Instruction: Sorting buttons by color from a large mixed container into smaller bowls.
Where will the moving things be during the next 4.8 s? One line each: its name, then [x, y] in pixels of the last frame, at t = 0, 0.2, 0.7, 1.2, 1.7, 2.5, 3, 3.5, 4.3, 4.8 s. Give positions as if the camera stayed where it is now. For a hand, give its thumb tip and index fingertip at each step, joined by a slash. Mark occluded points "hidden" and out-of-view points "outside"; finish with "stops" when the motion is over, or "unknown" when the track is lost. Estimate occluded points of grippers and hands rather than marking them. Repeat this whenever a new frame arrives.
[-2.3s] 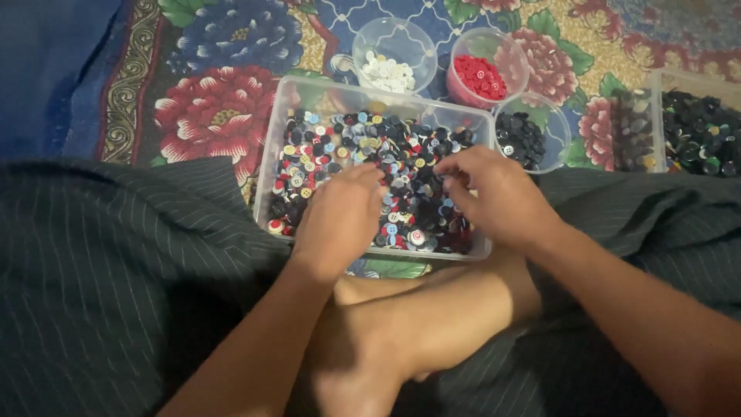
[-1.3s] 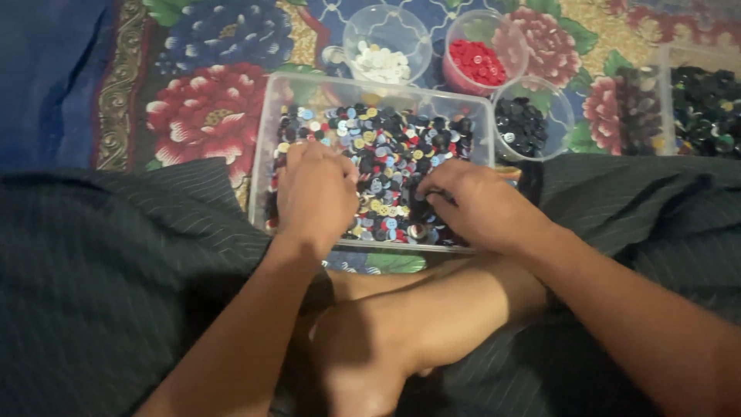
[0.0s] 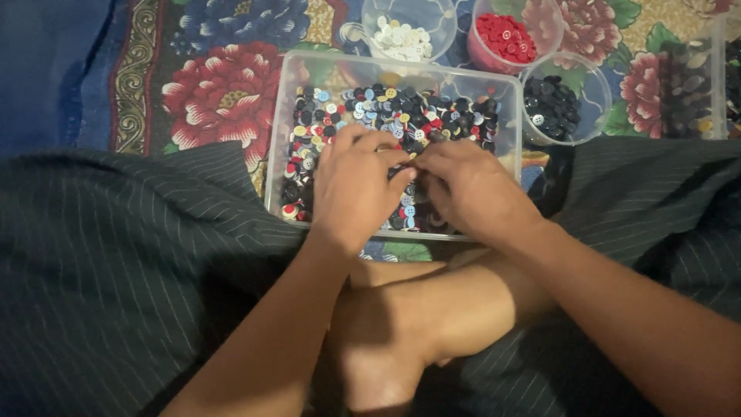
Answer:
left hand: [412, 173]/[407, 165] [381, 160]/[383, 157] [357, 159]/[373, 135] [405, 137]/[405, 138] [405, 157]/[386, 145] [377, 149]/[385, 138] [364, 143]/[379, 138] [360, 139]/[371, 137] [405, 169]/[408, 171] [383, 163]/[376, 167]
right hand: [430, 182]/[417, 168] [436, 174]/[429, 167] [429, 155]/[424, 146] [425, 160]/[428, 146] [435, 146]/[430, 141] [424, 137]/[426, 133] [414, 148]/[408, 139] [420, 144]/[417, 145] [428, 172]/[425, 164] [424, 156]/[437, 145]

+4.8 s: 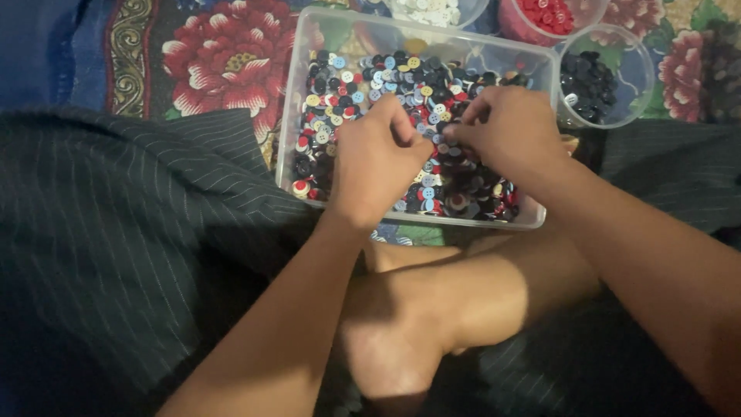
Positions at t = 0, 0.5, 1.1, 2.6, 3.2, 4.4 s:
handful of black buttons: hidden [501, 131] [490, 135] hidden [499, 129] [477, 139]
left hand: [414, 139]/[405, 143] [411, 126]/[425, 135] [435, 122]/[424, 114] [404, 115]/[408, 132] [419, 145]/[415, 142] [401, 97]/[404, 137]
right hand: [452, 134]/[466, 123] [480, 112]/[490, 115] [486, 146]/[479, 135] [453, 138]/[450, 136] [500, 118]/[495, 110] [459, 121]/[455, 122]

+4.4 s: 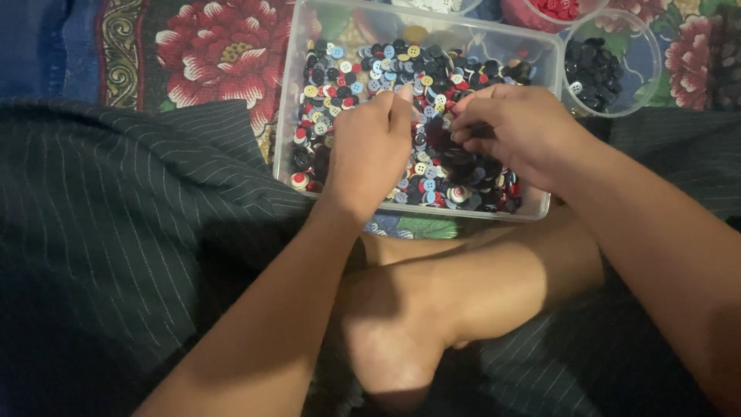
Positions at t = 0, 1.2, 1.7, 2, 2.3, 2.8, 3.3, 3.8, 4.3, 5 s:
handful of black buttons: [480, 131] [491, 125] [486, 125] [482, 126] [479, 127] [496, 125] [523, 125] [510, 126] [499, 127] [520, 125]
left hand: [403, 87]/[406, 129] [403, 139]/[408, 132] [417, 101]/[396, 141] [411, 91]/[393, 126] [407, 90]/[388, 125] [411, 97]/[401, 126] [446, 142]/[441, 133] [417, 95]/[413, 130] [416, 98]/[426, 119] [439, 86]/[430, 108]
right hand: [462, 112]/[458, 114] [491, 93]/[480, 107] [447, 124]/[449, 135] [444, 133]/[444, 134] [463, 103]/[453, 109] [498, 99]/[484, 108] [531, 114]/[511, 105] [464, 131]/[465, 133] [473, 105]/[478, 116] [515, 106]/[501, 97]

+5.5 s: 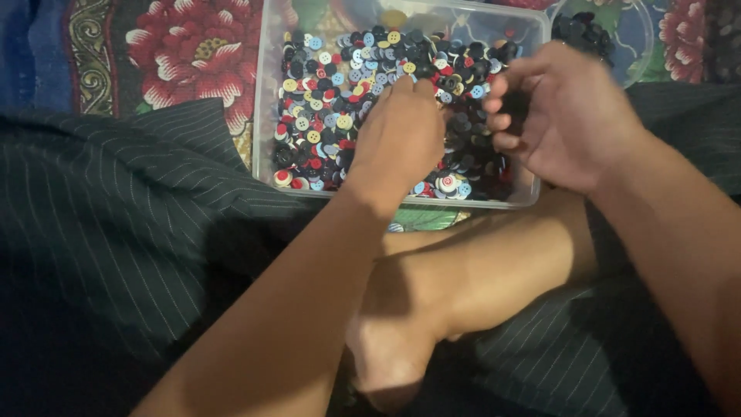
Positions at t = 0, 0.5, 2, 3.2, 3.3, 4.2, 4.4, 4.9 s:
handful of black buttons: [515, 110] hidden hidden hidden hidden [485, 113] [474, 134] [473, 134]
left hand: [439, 113]/[424, 101] [416, 112]/[407, 110] [392, 96]/[392, 117] [376, 92]/[380, 128] [387, 88]/[383, 137] [384, 115]/[375, 102] [384, 114]/[379, 118] [378, 103]/[377, 107]
right hand: [524, 65]/[504, 83] [457, 115]/[477, 136] [428, 124]/[426, 120] [438, 124]/[446, 126] [435, 134]/[440, 132] [449, 125]/[457, 127] [454, 105]/[452, 113] [427, 132]/[430, 131]

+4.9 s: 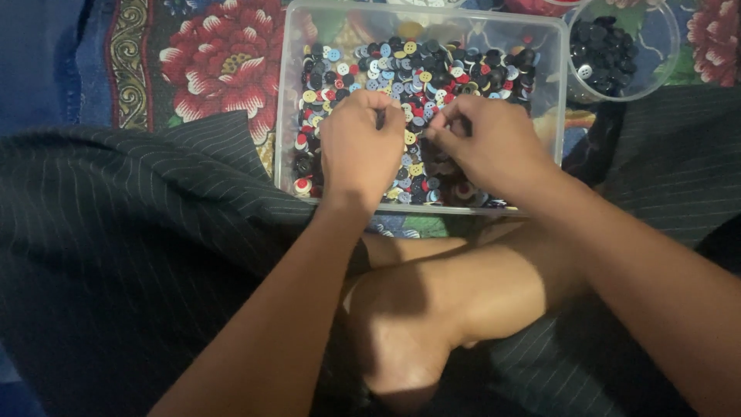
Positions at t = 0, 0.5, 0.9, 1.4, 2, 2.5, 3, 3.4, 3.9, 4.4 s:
handful of black buttons: [485, 137] [484, 137] [483, 137] [487, 136] [477, 148] [477, 149] [490, 142] [484, 141] [465, 117] [516, 94]
left hand: [390, 108]/[390, 112] [372, 90]/[374, 93] [373, 98]/[378, 109] [405, 105]/[397, 110] [422, 105]/[422, 116] [452, 132]/[441, 143] [374, 111]/[367, 97] [369, 94]/[354, 106] [362, 105]/[358, 121] [356, 99]/[353, 114]
right hand: [439, 135]/[442, 134] [439, 116]/[443, 121] [461, 111]/[453, 112] [464, 110]/[461, 118] [452, 125]/[442, 129] [459, 124]/[443, 127] [484, 118]/[472, 123] [476, 107]/[464, 126] [439, 126]/[441, 128] [432, 103]/[433, 105]

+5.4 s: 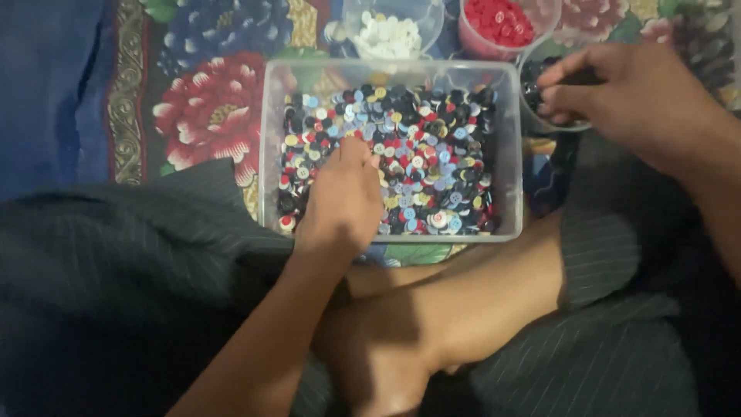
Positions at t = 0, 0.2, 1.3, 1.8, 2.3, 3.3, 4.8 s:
handful of black buttons: [579, 79] [604, 72] hidden hidden hidden hidden hidden
left hand: [367, 166]/[365, 163] [373, 161]/[367, 154] [564, 87]/[553, 65] [585, 76]/[580, 58] [400, 148]/[395, 136] [336, 170]/[344, 164] [364, 202]/[372, 189]
right hand: [554, 109]/[550, 87] [577, 94]/[569, 79] [598, 71]/[586, 59] [613, 70]/[601, 53] [487, 151]/[475, 132] [395, 205]/[397, 198] [414, 200]/[400, 159]

